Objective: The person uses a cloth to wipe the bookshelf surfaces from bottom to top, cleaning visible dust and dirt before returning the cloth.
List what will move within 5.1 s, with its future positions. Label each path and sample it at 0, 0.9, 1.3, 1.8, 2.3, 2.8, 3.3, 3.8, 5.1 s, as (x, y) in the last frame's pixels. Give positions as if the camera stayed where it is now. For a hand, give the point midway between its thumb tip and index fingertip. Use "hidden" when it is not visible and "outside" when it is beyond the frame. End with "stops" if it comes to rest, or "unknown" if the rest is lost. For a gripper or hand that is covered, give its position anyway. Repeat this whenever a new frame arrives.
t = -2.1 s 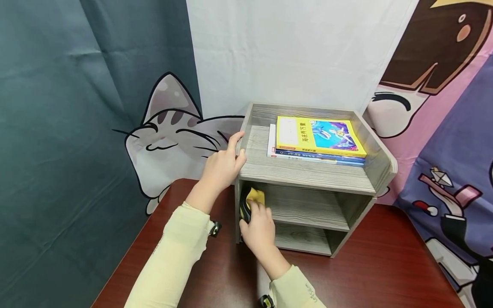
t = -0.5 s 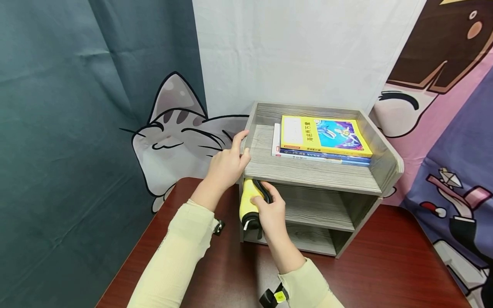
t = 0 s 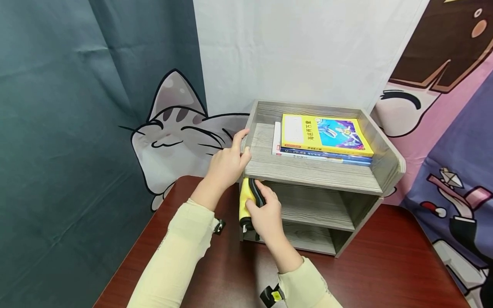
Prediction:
yellow and black cloth: (250, 202) (253, 204) (254, 202) (268, 205) (291, 208) (317, 211) (341, 213) (383, 189) (364, 165)
right hand: (251, 190) (250, 205) (252, 209) (269, 213) (293, 216) (320, 219) (345, 224) (390, 200) (365, 182)

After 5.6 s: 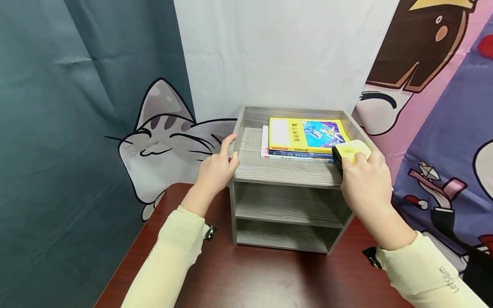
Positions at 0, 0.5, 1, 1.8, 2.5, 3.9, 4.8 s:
yellow and black cloth: (349, 155) (342, 160) (307, 161) (272, 163) (246, 161) (243, 155) (249, 155)
left hand: (234, 144) (235, 144) (235, 144) (237, 165) (239, 180) (236, 180) (241, 173)
right hand: (352, 169) (337, 173) (302, 172) (268, 168) (243, 161) (238, 156) (242, 150)

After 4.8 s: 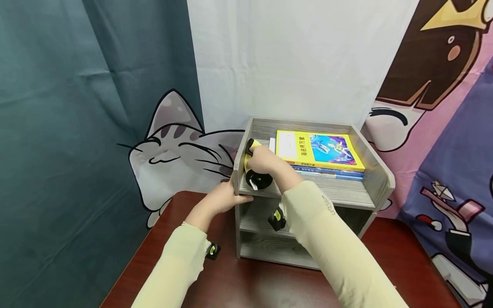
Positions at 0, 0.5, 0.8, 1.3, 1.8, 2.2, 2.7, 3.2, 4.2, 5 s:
yellow and black cloth: (255, 166) (257, 155) (257, 149) (258, 142) (257, 140) (255, 153) (251, 173) (256, 158) (265, 134) (266, 130)
left hand: (247, 184) (247, 187) (246, 186) (246, 187) (246, 188) (246, 187) (244, 189) (246, 191) stops
right hand: (248, 161) (251, 151) (252, 147) (257, 131) (255, 130) (253, 142) (244, 164) unknown

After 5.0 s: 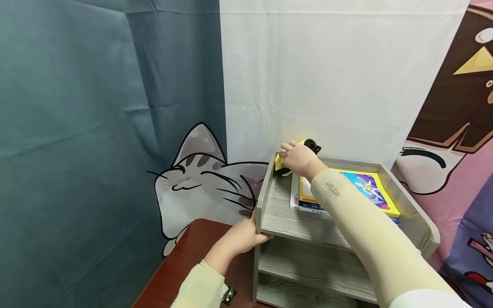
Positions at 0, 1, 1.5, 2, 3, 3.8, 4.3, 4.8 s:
yellow and black cloth: (290, 161) (332, 156) (346, 159) (397, 164) (428, 179) (435, 204) (448, 222) (463, 301)
left hand: (268, 228) (268, 220) stops
right hand: (291, 168) (331, 164) (347, 167) (376, 177) (393, 197) (400, 227) (410, 242) (441, 296)

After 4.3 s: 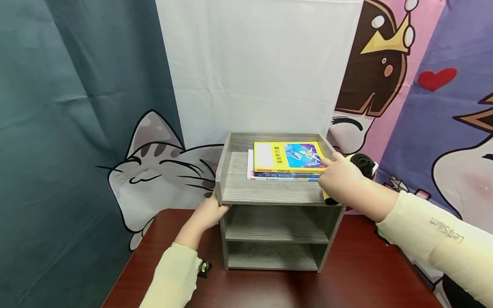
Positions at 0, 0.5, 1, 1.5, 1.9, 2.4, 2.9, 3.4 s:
yellow and black cloth: (356, 169) (365, 222) (354, 244) (349, 241) (341, 237) (337, 233) stops
left hand: (227, 192) (226, 192) (224, 195) (221, 216) (212, 225) (210, 231) stops
right hand: (333, 190) (353, 223) (355, 245) (351, 241) (340, 241) (334, 243) (331, 248) (327, 249)

